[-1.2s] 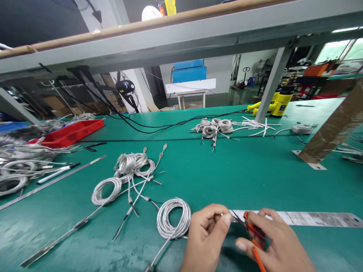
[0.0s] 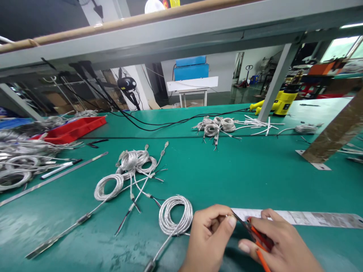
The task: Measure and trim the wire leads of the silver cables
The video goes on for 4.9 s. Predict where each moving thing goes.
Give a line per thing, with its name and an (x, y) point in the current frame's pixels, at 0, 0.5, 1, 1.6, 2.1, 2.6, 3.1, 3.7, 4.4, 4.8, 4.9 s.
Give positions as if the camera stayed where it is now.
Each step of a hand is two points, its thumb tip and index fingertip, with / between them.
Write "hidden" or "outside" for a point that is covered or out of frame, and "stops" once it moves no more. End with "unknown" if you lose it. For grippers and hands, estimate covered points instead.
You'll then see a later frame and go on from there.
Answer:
orange-handled scissors: (254, 235) (254, 236) (258, 231) (264, 212) (262, 179) stops
left hand: (234, 216)/(238, 226) (237, 216)/(239, 227) (232, 211)/(234, 220) (235, 213)/(237, 212) (232, 216)/(232, 214) (231, 220)/(228, 219) (221, 206)/(222, 210) (227, 211)/(228, 210) (229, 210)/(234, 217) (230, 214)/(237, 232) (229, 212)/(237, 231)
right hand: (238, 242)/(263, 250) (237, 242)/(259, 251) (240, 235)/(256, 240) (249, 210)/(263, 219) (254, 192)/(249, 184) (234, 209)/(232, 217) (222, 204)/(221, 208) (229, 207)/(228, 209) (231, 209)/(227, 207) (233, 204)/(229, 207) (231, 209)/(227, 209)

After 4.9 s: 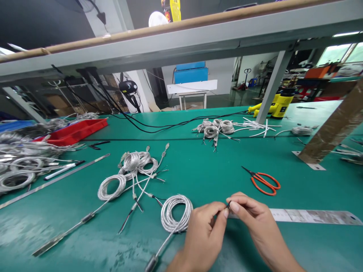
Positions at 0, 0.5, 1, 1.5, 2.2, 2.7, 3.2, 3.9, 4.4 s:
left hand: (227, 208)/(235, 226) (229, 210)/(235, 213) (229, 208)/(234, 211) (229, 214)/(226, 211) (228, 209)/(223, 212) (230, 210)/(228, 215) (220, 203)/(224, 208) (221, 206)/(226, 207) (222, 205)/(227, 207)
right hand: (230, 205)/(226, 206) (229, 205)/(226, 203) (230, 203)/(227, 206) (227, 204)/(225, 205) (225, 209)/(225, 213) (228, 206)/(227, 209) (217, 218)/(213, 210) (211, 233)/(210, 235) (212, 233)/(211, 234)

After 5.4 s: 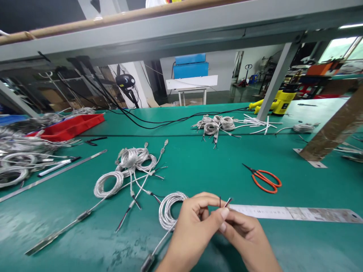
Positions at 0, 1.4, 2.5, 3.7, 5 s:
right hand: (216, 225)/(209, 218) (232, 206)/(231, 210) (222, 224)/(217, 219) (213, 236)/(208, 233) (230, 207)/(228, 214)

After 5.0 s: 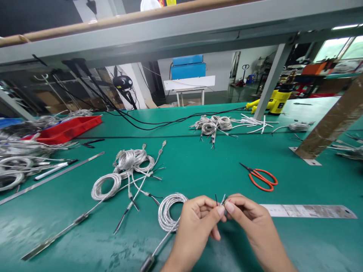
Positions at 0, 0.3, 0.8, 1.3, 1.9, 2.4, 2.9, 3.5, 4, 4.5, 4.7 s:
left hand: (225, 205)/(223, 214) (225, 206)/(222, 216) (224, 205)/(222, 215) (227, 207)/(228, 213) (224, 206)/(225, 211) (222, 204)/(224, 210) (224, 205)/(225, 213) (228, 208)/(227, 208) (228, 208)/(230, 213) (224, 205)/(230, 210) (220, 203)/(226, 206)
right hand: (226, 206)/(224, 213) (225, 205)/(224, 213) (227, 204)/(226, 211) (229, 207)/(227, 210) (236, 201)/(227, 205) (228, 209)/(224, 209) (228, 212)/(225, 207) (230, 201)/(229, 207) (227, 207)/(225, 207) (226, 210)/(226, 202) (217, 223)/(215, 215)

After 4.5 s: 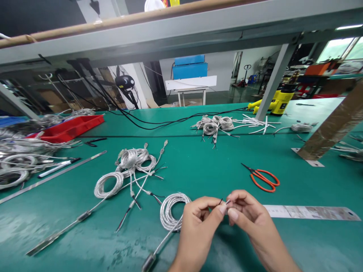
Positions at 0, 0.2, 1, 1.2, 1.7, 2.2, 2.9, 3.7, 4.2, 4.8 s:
left hand: (226, 205)/(232, 210) (222, 203)/(228, 206) (225, 205)/(232, 202) (225, 206)/(232, 204) (226, 206)/(234, 206) (226, 205)/(229, 205) (228, 212)/(228, 217) (228, 214)/(228, 216) (230, 231)/(229, 230) (229, 212)/(227, 215)
right hand: (228, 210)/(228, 202) (218, 222)/(216, 215) (214, 226)/(209, 223) (214, 227)/(208, 223) (216, 221)/(212, 223) (225, 205)/(225, 209) (227, 205)/(225, 205) (213, 225)/(212, 226) (213, 245)/(213, 250) (214, 242)/(210, 252)

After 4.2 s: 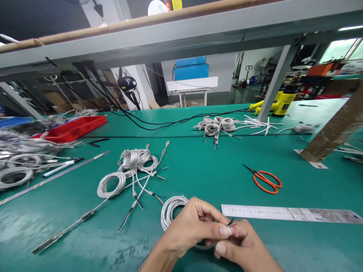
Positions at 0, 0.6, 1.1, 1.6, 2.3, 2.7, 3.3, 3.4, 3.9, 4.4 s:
left hand: (233, 232)/(232, 231) (232, 213)/(230, 216) (229, 212)/(227, 213) (230, 210)/(229, 212) (232, 212)/(230, 216) (230, 211)/(230, 216) (229, 214)/(228, 219) (227, 210)/(227, 217) (228, 211)/(231, 215) (232, 210)/(230, 216)
right hand: (216, 246)/(215, 251) (217, 243)/(213, 253) (216, 247)/(212, 255) (216, 246)/(211, 254) (215, 250)/(208, 254) (214, 249)/(208, 253) (217, 226)/(213, 228) (223, 218)/(218, 212) (226, 209)/(224, 216) (226, 211)/(227, 214)

